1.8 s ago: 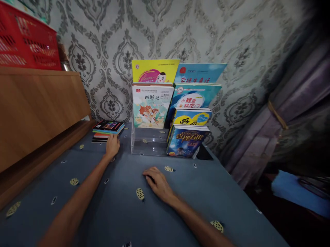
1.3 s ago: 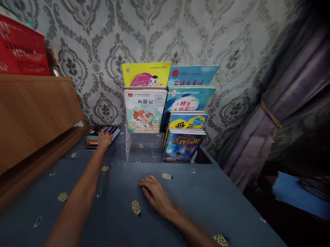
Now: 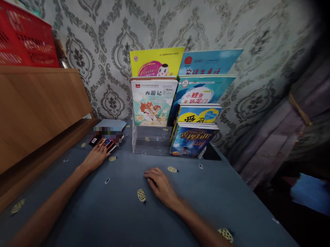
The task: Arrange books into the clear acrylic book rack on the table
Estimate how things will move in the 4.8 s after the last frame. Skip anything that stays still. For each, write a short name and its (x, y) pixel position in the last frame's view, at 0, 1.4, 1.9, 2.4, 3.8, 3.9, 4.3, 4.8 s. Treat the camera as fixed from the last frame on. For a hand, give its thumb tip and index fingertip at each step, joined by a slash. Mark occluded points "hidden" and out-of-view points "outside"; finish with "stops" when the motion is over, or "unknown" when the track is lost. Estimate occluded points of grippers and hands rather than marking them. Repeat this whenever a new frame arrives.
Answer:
red and black folk culture book: (104, 143) (122, 182) (122, 184) (122, 183) (146, 190) stops
left hand: (110, 153)/(108, 151) (121, 168)/(123, 161) (117, 166)/(118, 163) (116, 166)/(118, 163) (140, 163)/(141, 162) stops
right hand: (148, 178)/(142, 178) (148, 179)/(142, 175) (145, 182)/(141, 182) (146, 183)/(142, 183) (148, 174)/(144, 166) (150, 173)/(147, 165) (156, 171)/(152, 163) (156, 171)/(152, 163)

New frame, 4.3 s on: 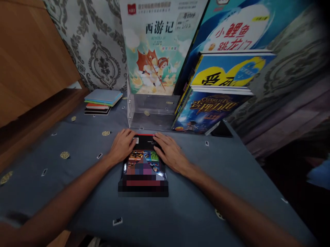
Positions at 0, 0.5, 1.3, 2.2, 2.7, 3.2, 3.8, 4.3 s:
red and black folk culture book: (144, 163) (143, 164) (143, 164) (139, 161) (136, 164) (137, 158) (138, 154) (132, 161)
left hand: (135, 138)/(138, 136) (135, 139)/(139, 137) (136, 138)/(139, 137) (142, 163)/(151, 161) (149, 200)/(156, 178) (154, 189)/(157, 168) (159, 189)/(160, 165) (149, 198)/(150, 186)

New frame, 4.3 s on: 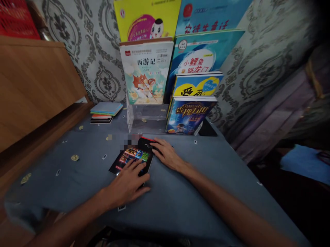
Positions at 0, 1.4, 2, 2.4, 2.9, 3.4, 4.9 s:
red and black folk culture book: (133, 158) (131, 151) (131, 151) (130, 152) (131, 152) (131, 151) (130, 155)
left hand: (148, 187)/(148, 178) (150, 159)/(146, 154) (149, 158)/(145, 155) (150, 161)/(146, 156) (149, 159)/(145, 157) (149, 158)/(144, 158) (138, 150)/(134, 148)
right hand: (153, 150)/(149, 145) (161, 148)/(154, 145) (160, 148)/(153, 145) (159, 150)/(152, 149) (160, 149)/(153, 147) (160, 149)/(152, 147) (155, 160)/(151, 157)

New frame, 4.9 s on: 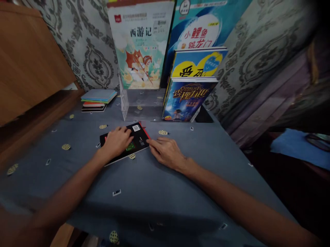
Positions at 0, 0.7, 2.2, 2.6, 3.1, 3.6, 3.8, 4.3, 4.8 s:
left hand: (133, 137)/(129, 135) (117, 130)/(115, 131) (133, 154)/(133, 152) (134, 157)/(133, 154) (117, 124)/(118, 123) (116, 122)/(119, 119) (114, 121)/(118, 117) (118, 125)/(119, 120) (112, 126)/(119, 119)
right hand: (151, 146)/(147, 144) (137, 137)/(136, 128) (141, 143)/(135, 143) (141, 145)/(135, 146) (140, 146)/(135, 148) (138, 147)/(132, 144) stops

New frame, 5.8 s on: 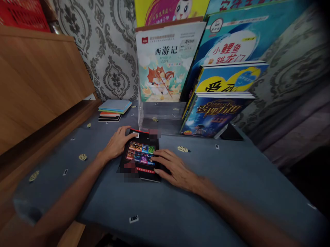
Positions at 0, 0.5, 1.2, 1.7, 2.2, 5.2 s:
red and black folk culture book: (141, 154) (142, 149) (149, 131) stops
left hand: (132, 143)/(138, 135) (135, 146)/(139, 140) (134, 131)/(135, 145) (132, 133)/(134, 146) (128, 131)/(134, 142) (132, 131)/(134, 146)
right hand: (154, 170)/(149, 160) (168, 169)/(156, 149) (168, 134)/(161, 131) (168, 140)/(159, 136) (166, 141)/(160, 143) (170, 140)/(164, 136)

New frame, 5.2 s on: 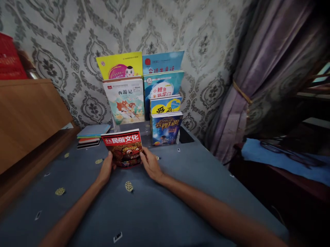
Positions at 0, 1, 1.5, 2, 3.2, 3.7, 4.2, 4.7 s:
red and black folk culture book: (124, 149) (125, 151) (127, 115) (125, 107) (127, 119) stops
left hand: (110, 151)/(114, 164) (109, 150)/(116, 150) (111, 116)/(114, 123) (110, 107)/(114, 110) (113, 115)/(113, 118) (112, 112)/(112, 118) stops
right hand: (141, 152)/(136, 150) (140, 150)/(139, 154) (142, 113)/(139, 110) (138, 106)/(136, 104) (139, 121)/(138, 106) (140, 124)/(137, 111) (141, 127)/(138, 114) (142, 129)/(139, 116)

